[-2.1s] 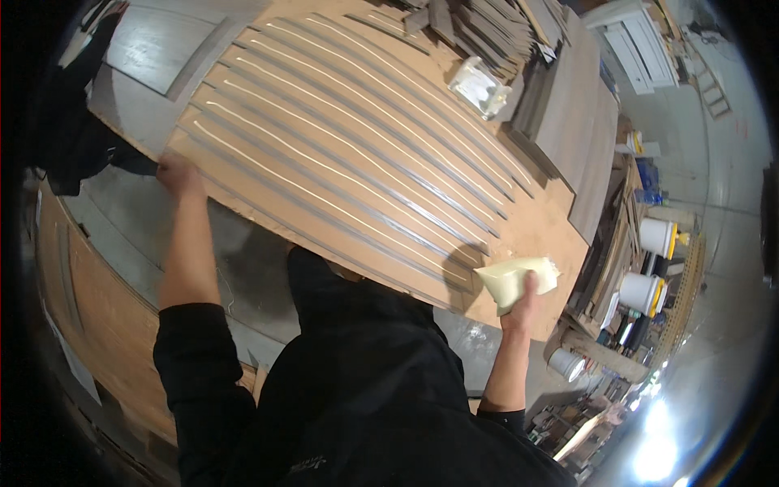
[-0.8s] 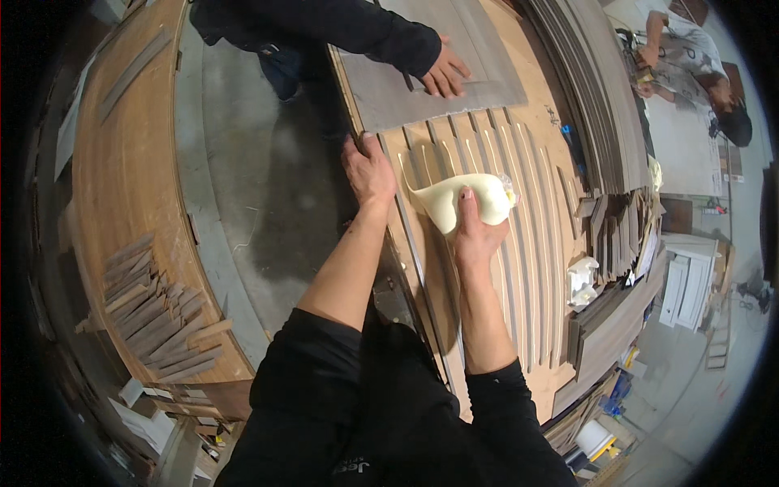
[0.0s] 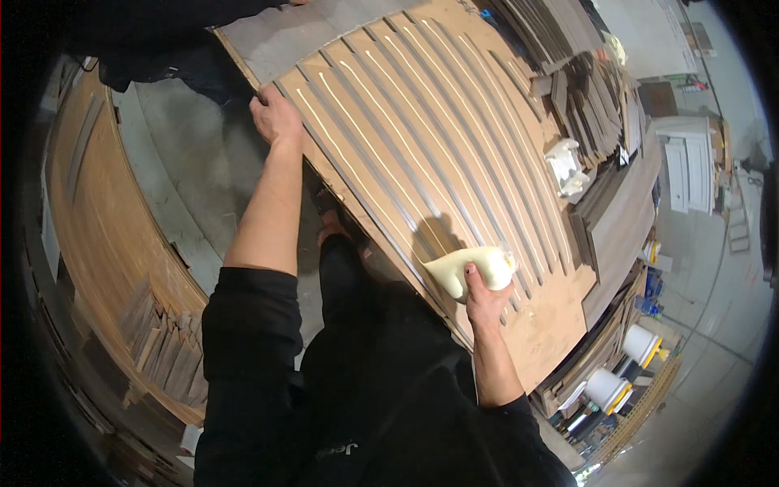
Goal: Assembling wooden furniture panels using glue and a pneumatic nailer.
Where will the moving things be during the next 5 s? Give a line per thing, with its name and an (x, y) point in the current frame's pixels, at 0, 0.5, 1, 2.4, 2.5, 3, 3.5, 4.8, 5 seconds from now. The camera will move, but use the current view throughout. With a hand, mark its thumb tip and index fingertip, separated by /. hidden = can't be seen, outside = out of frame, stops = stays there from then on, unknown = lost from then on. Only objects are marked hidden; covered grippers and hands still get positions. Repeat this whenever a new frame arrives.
plastic piping bag of cream glue: (471, 270) (491, 327) (497, 353) (432, 305) (407, 314) (484, 339) (493, 364) (477, 334) (476, 334)
left hand: (264, 83)/(261, 95) (256, 79)/(259, 90) (260, 76)/(260, 94) (276, 296)/(271, 286) (278, 285)/(274, 276) (385, 230)/(391, 216) (569, 131)/(587, 126) (573, 125)/(578, 124) (578, 127)/(587, 127)
right hand: (467, 263)/(474, 256) (489, 321)/(499, 315) (496, 348)/(507, 346) (467, 271)/(415, 273) (447, 279)/(394, 283) (510, 330)/(503, 313) (504, 372)/(515, 346) (494, 346)/(496, 315) (494, 346)/(495, 316)

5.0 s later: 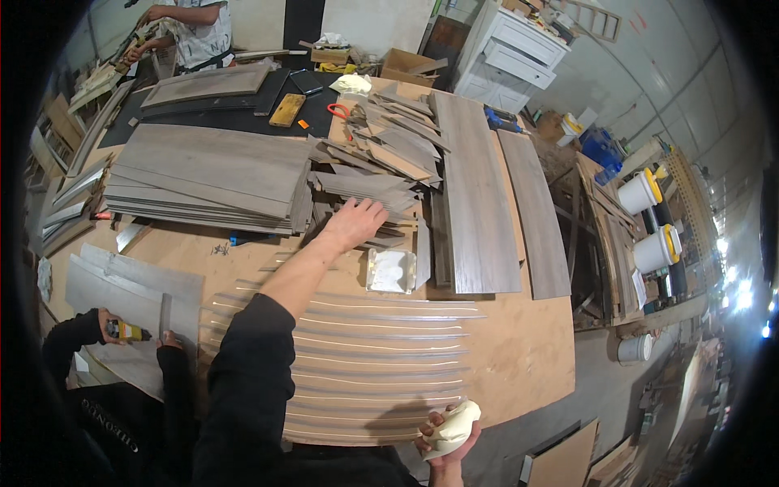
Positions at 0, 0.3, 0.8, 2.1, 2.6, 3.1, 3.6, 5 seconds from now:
plastic piping bag of cream glue: (453, 430) (455, 423) (447, 408) (441, 395) (443, 398) (439, 400) (437, 405) (437, 406)
bunch of short mitred wood strips: (380, 224) (378, 239) (205, 260) (203, 256) (203, 259) (201, 260) (202, 255) (206, 261)
left hand: (371, 224)/(378, 213) (367, 263)/(355, 245) (210, 254)/(196, 263) (180, 243)/(160, 238) (196, 250)/(172, 249) (221, 243)/(208, 231) (229, 259)/(213, 240) (283, 282)/(290, 274)
right hand: (478, 421)/(454, 409) (479, 409)/(454, 400) (469, 388)/(440, 382) (465, 376)/(433, 370) (465, 378)/(434, 371) (463, 380)/(432, 373) (464, 389)/(434, 378) (463, 390)/(431, 381)

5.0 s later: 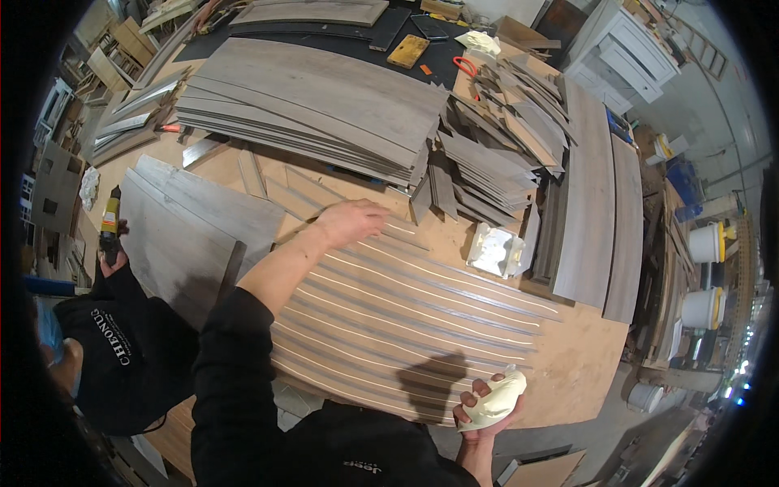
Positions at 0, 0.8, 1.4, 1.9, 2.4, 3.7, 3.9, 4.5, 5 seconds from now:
left hand: (374, 232)/(385, 225) (386, 228)/(418, 234) (369, 230)/(389, 229) (378, 216)/(364, 194) (365, 215)/(354, 204) (379, 221)/(373, 205) (380, 215)/(374, 202) (404, 229)/(389, 190) (347, 213)/(346, 198)

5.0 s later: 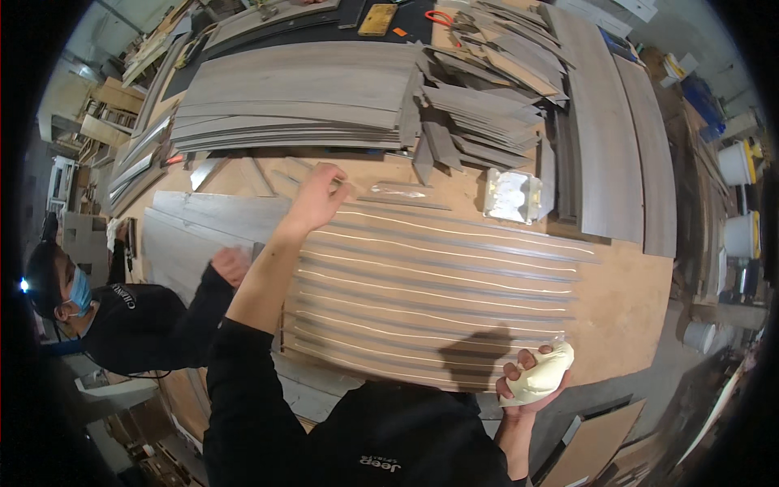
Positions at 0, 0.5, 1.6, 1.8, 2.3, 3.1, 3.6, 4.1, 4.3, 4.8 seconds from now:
plastic piping bag of cream glue: (538, 375) (534, 364) (535, 366) (533, 367) (521, 368) (429, 356) (387, 345) (358, 229) (281, 186) (253, 185)
single short mitred wood strip: (422, 159) (422, 159) (419, 134) (416, 198) (288, 259) (255, 215) stops
left hand: (348, 191)/(346, 177) (320, 192)/(319, 171) (428, 165)/(431, 125) (387, 214)/(396, 195) (287, 288)/(287, 270) (267, 221)/(252, 211) (257, 224)/(246, 204) (248, 243)/(231, 227) (251, 241)/(237, 229) (248, 240)/(232, 226)
right hand: (569, 366)/(549, 347) (566, 349)/(539, 333) (567, 354)/(541, 337) (564, 355)/(538, 338) (552, 345)/(519, 338) (480, 339)/(431, 307) (434, 317)/(381, 290) (357, 203)/(363, 199) (269, 179)/(287, 167) (242, 177)/(254, 171)

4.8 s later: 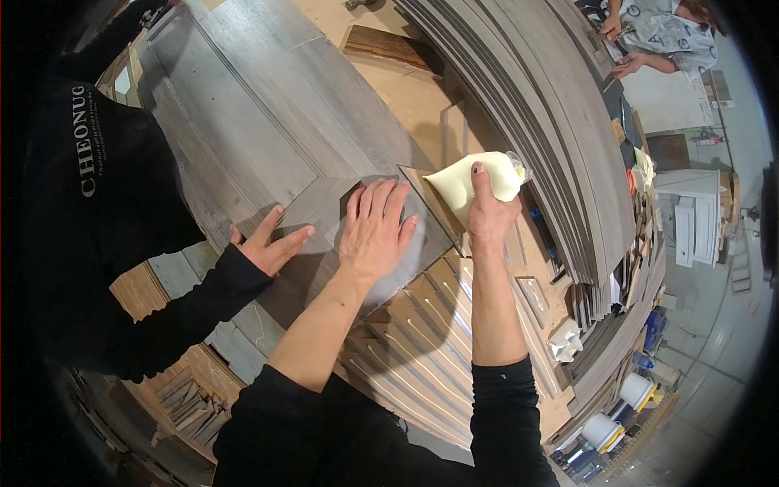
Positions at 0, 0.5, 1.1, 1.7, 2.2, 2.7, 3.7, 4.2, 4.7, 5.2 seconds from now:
plastic piping bag of cream glue: (475, 180) (505, 232) (525, 216) (529, 247) (541, 262) (533, 224) (534, 235) (490, 130) (495, 194) (553, 301)
right hand: (478, 166)/(481, 162) (507, 218)/(511, 215) (533, 201)/(536, 200) (533, 235)/(537, 233) (550, 250)/(555, 248) (536, 209)/(542, 210) (550, 227)/(550, 221) (478, 114)/(500, 115) (486, 178)/(504, 180) (585, 306)/(572, 277)

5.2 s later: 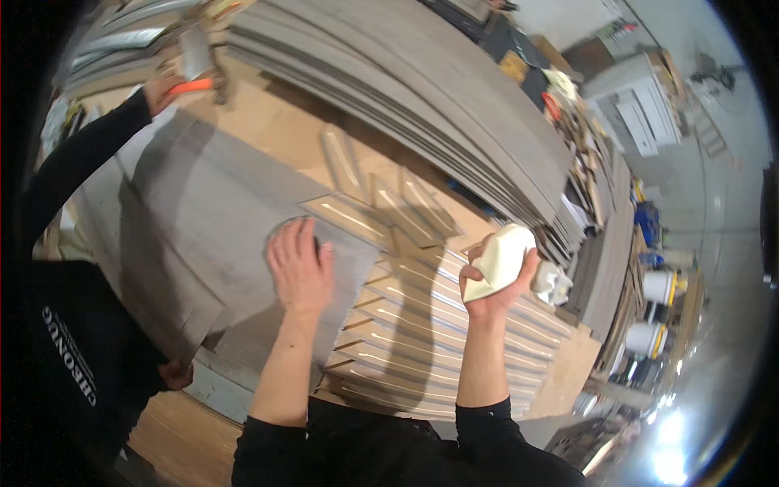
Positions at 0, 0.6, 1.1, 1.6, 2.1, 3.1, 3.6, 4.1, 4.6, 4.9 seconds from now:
plastic piping bag of cream glue: (500, 261) (511, 259) (538, 278) (553, 355) (546, 389) (521, 399) (526, 400) (497, 435) (519, 443) (534, 426)
small stack of grey mitred wood strips: hidden hidden hidden hidden hidden hidden hidden (596, 213) (539, 368) (539, 364)
left hand: (330, 245)/(313, 219) (315, 237)/(301, 215) (308, 235)/(298, 214) (304, 234)/(289, 213) (457, 359)/(458, 345) (515, 225)/(538, 203) (534, 214)/(547, 197) (577, 224)/(598, 202) (544, 371)/(548, 354) (540, 365)/(538, 358)
right hand: (538, 251)/(510, 229) (515, 249)/(518, 244) (542, 266)/(543, 264) (576, 350)/(566, 328) (564, 377)/(558, 370) (532, 399)/(527, 385) (538, 398)/(534, 386) (506, 439)/(507, 422) (525, 447)/(530, 433) (543, 428)/(545, 415)

